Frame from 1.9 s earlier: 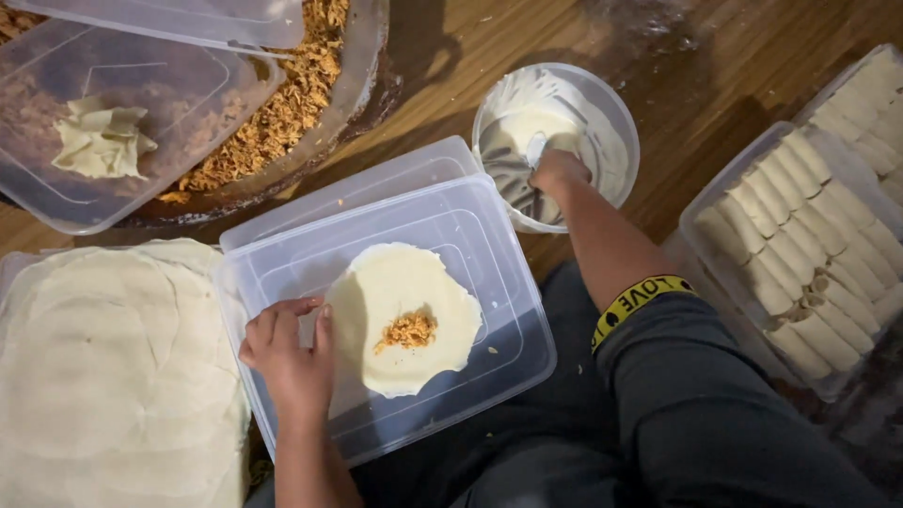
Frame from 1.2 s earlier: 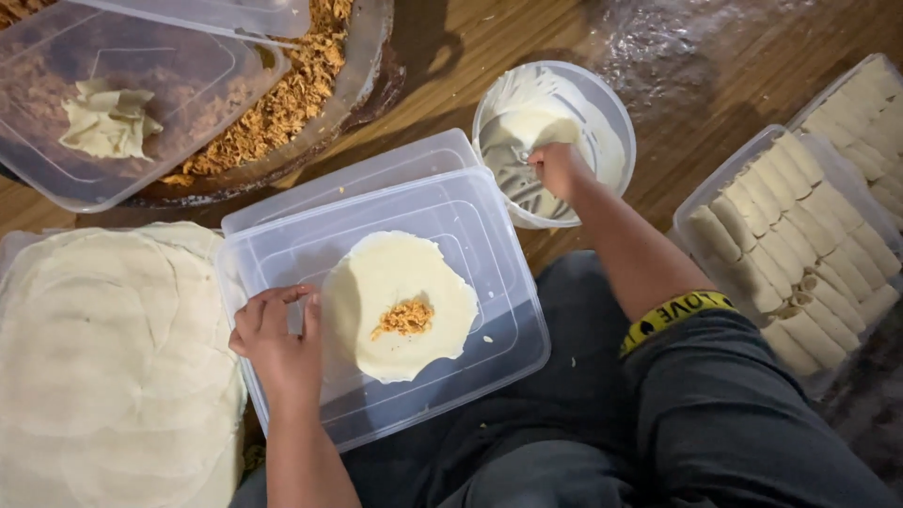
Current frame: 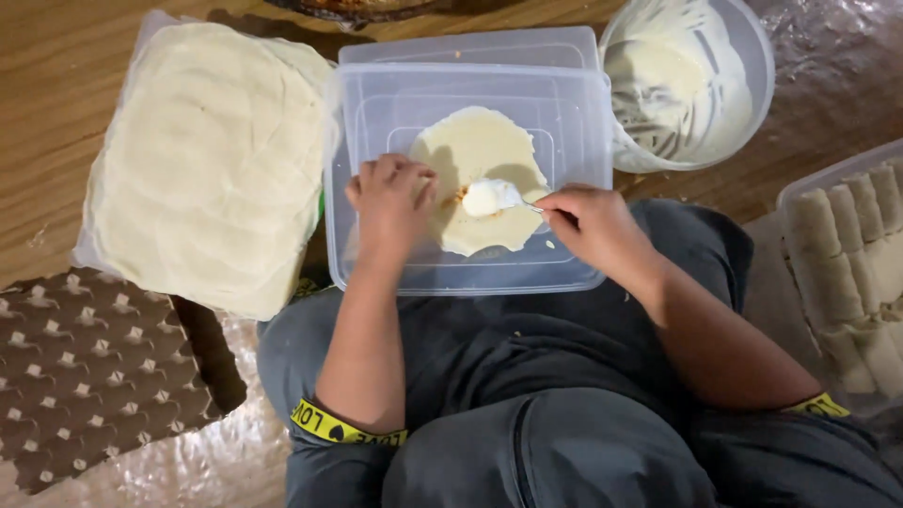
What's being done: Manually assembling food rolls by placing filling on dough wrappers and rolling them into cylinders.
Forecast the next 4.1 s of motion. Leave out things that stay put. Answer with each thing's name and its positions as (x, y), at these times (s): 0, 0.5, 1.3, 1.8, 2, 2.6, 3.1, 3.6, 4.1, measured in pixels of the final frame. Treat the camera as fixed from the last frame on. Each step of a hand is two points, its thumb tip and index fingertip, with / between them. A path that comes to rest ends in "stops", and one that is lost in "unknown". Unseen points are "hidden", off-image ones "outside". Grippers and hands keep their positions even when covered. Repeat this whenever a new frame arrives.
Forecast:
metal spoon: (505, 199) (685, 101) (650, 124) stops
round dough wrapper: (480, 176) (480, 176) (462, 169) (471, 170) (479, 166) (455, 190) (460, 189) (462, 185) (477, 178)
brown cardboard egg tray: (96, 370) (96, 370) (96, 370) (96, 370) (96, 370) (37, 356) outside (30, 238) (30, 238)
left hand: (434, 189)/(430, 180) (463, 240)/(455, 216) (437, 201)/(428, 192) (444, 203)/(434, 200) (437, 208)/(430, 200) (187, 349)/(116, 348) (72, 265)/(23, 248) (307, 187)/(295, 174) (433, 221)/(424, 213)
right hand: (551, 215)/(543, 209) (715, 116)/(712, 118) (499, 198)/(498, 195) (458, 223)/(456, 197) (463, 219)/(454, 201) (537, 225)/(529, 185) (525, 235)/(512, 201) (500, 215)/(487, 200) (532, 220)/(529, 199)

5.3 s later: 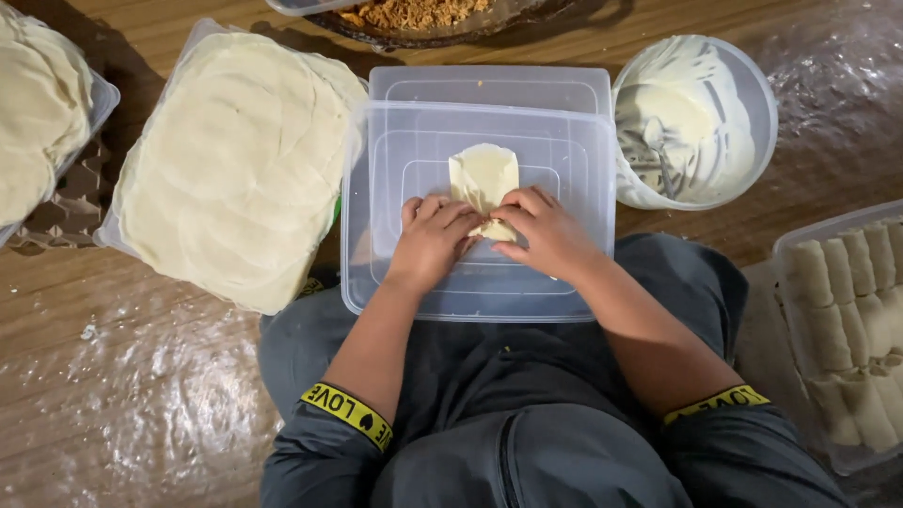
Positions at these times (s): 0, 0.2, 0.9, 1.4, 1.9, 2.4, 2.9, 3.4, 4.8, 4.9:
round dough wrapper: (484, 190) (481, 192) (480, 187) (485, 163) (493, 158) (499, 142) (594, 188) (688, 218) hidden hidden
left hand: (477, 239)/(481, 218) (494, 253)/(494, 216) (472, 229)/(466, 207) (466, 185)/(459, 164) (472, 183)/(480, 151) (485, 163)/(470, 124) (589, 186)/(600, 148) (756, 297)/(746, 246) (395, 253)/(358, 226) (367, 237)/(322, 216)
right hand: (495, 245)/(496, 216) (513, 184)/(502, 171) (496, 236)/(498, 208) (513, 178)/(507, 166) (504, 179)/(500, 155) (516, 161)/(510, 128) (589, 273)/(620, 152) (704, 248)/(727, 197) unknown

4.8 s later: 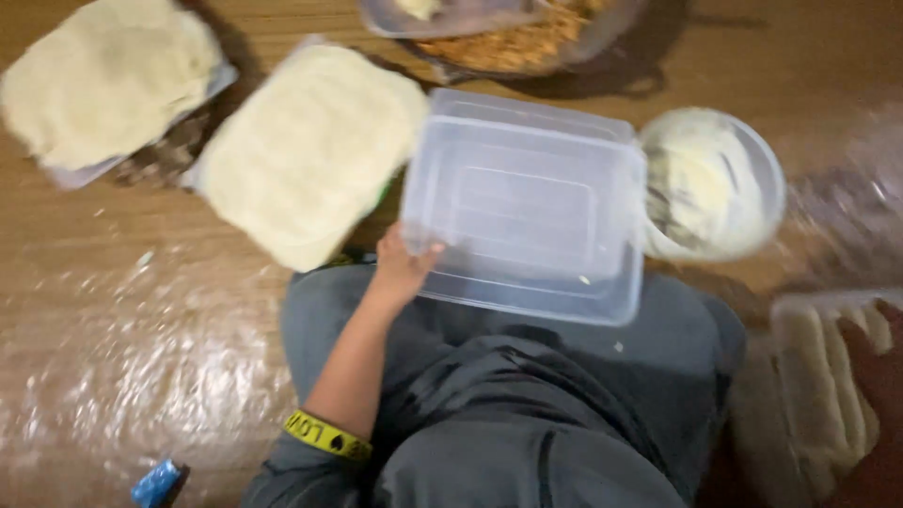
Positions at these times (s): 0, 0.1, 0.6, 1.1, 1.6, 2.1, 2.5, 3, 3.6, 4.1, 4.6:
round dough wrapper: hidden hidden (350, 122) (350, 122) (350, 122) (350, 122) (337, 134) (322, 150) (297, 161) (291, 204) (457, 242)
left hand: (431, 249)/(401, 222) (410, 229)/(372, 207) (233, 143)/(201, 150) (253, 148)/(208, 174) (220, 128)/(188, 123) (246, 91)/(254, 86) (264, 75)/(280, 62) (263, 93)/(260, 84) (226, 98)/(233, 103) (206, 187)/(216, 180) (422, 207)/(432, 209)

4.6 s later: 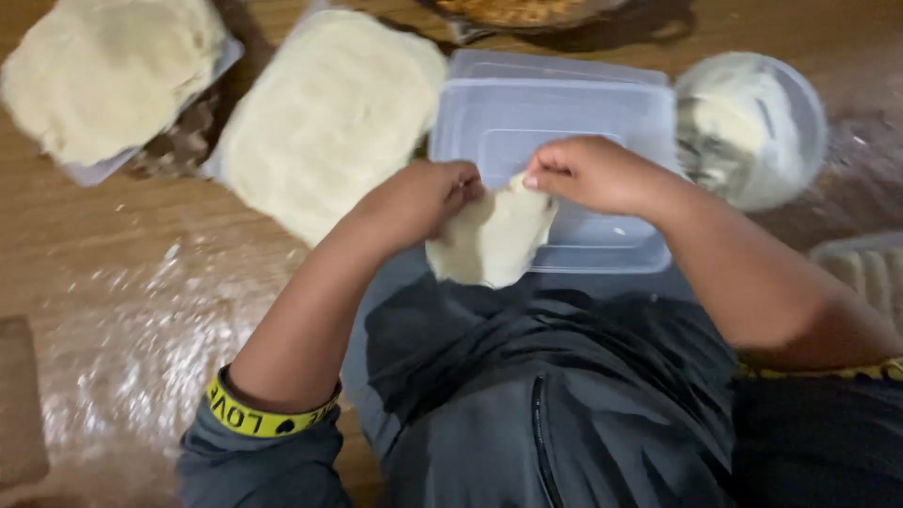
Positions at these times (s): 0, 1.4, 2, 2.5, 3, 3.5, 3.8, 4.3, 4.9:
round dough wrapper: (492, 234) (541, 186) stops
portion of orange shredded filling: hidden hidden outside outside (540, 191) (547, 200) (549, 201) (542, 205) (542, 205)
left hand: (463, 196)/(473, 199) (486, 108)/(482, 91) (471, 95)/(466, 76) (468, 103)/(464, 83) (514, 171)/(515, 154) (530, 193)/(531, 178) (533, 186)/(530, 176) (519, 175)/(508, 174) (504, 146)/(509, 131)
right hand: (536, 184)/(538, 191) (568, 19)/(577, 6) outside outside (542, 187)/(534, 163) (549, 193)/(549, 178) (555, 186)/(554, 178) (578, 73)/(581, 60) (727, 162)/(732, 161)

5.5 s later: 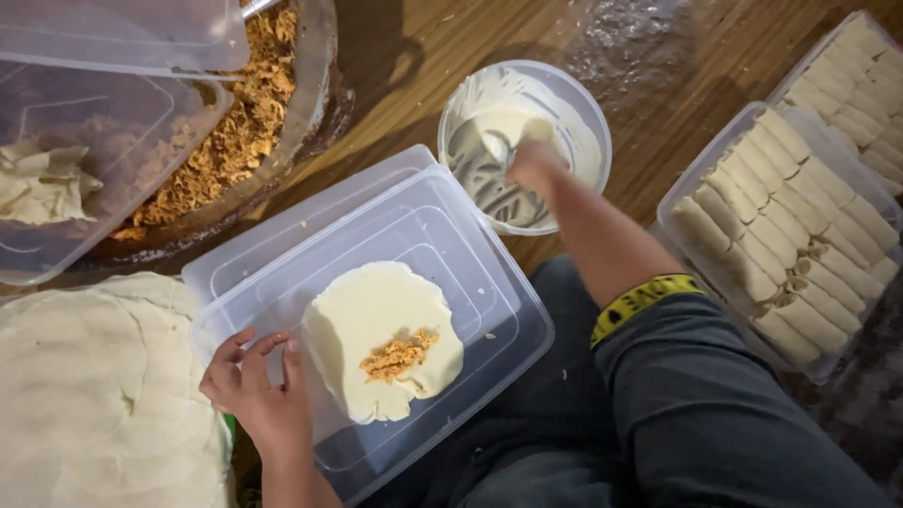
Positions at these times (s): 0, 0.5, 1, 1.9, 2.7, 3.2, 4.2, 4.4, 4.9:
metal spoon: (501, 150) (539, 155) (485, 203) (430, 308) (475, 215) (492, 179) stops
round dough wrapper: (384, 340) (384, 340) (384, 340) (384, 340) (384, 340) (384, 340) (367, 327) (355, 329) (357, 320)
left hand: (290, 344)/(283, 336) (283, 346)/(277, 340) (284, 351)/(279, 346) (301, 363)/(289, 362) (395, 444)/(379, 419) (391, 448)/(384, 430) (374, 428)/(363, 423) (358, 417)/(350, 416) (340, 387)/(334, 387)
right hand: (516, 176)/(528, 166) (574, 162)/(578, 163) (513, 215)/(506, 210) (482, 330)/(469, 323) (464, 233)/(462, 219) (345, 287)/(348, 281) (412, 398)/(415, 391) (401, 384)/(399, 381) (365, 400)/(350, 378)

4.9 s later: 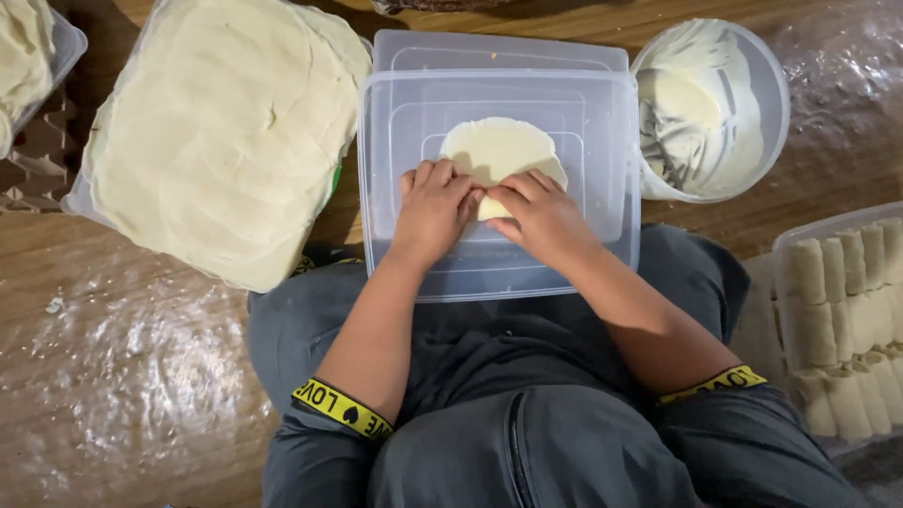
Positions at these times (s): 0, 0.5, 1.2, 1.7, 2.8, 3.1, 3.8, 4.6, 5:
round dough wrapper: (502, 165) (506, 168) (517, 174) (511, 175) (513, 170) (504, 157) (499, 158) (562, 188) (608, 235)
left hand: (482, 196)/(474, 194) (449, 227)/(441, 217) (501, 239)/(501, 207) (496, 221)/(490, 192) (520, 192)/(502, 168) (495, 188)/(497, 166) (506, 174)/(512, 145) (599, 219)/(599, 172) (628, 227)/(665, 221)
right hand: (490, 221)/(493, 194) (486, 220)/(475, 207) (558, 223)/(559, 215) (535, 212)/(530, 211) (543, 198)/(542, 186) (545, 182)/(540, 175) (546, 177)/(544, 155) (651, 229)/(685, 144) (648, 355)/(702, 242)

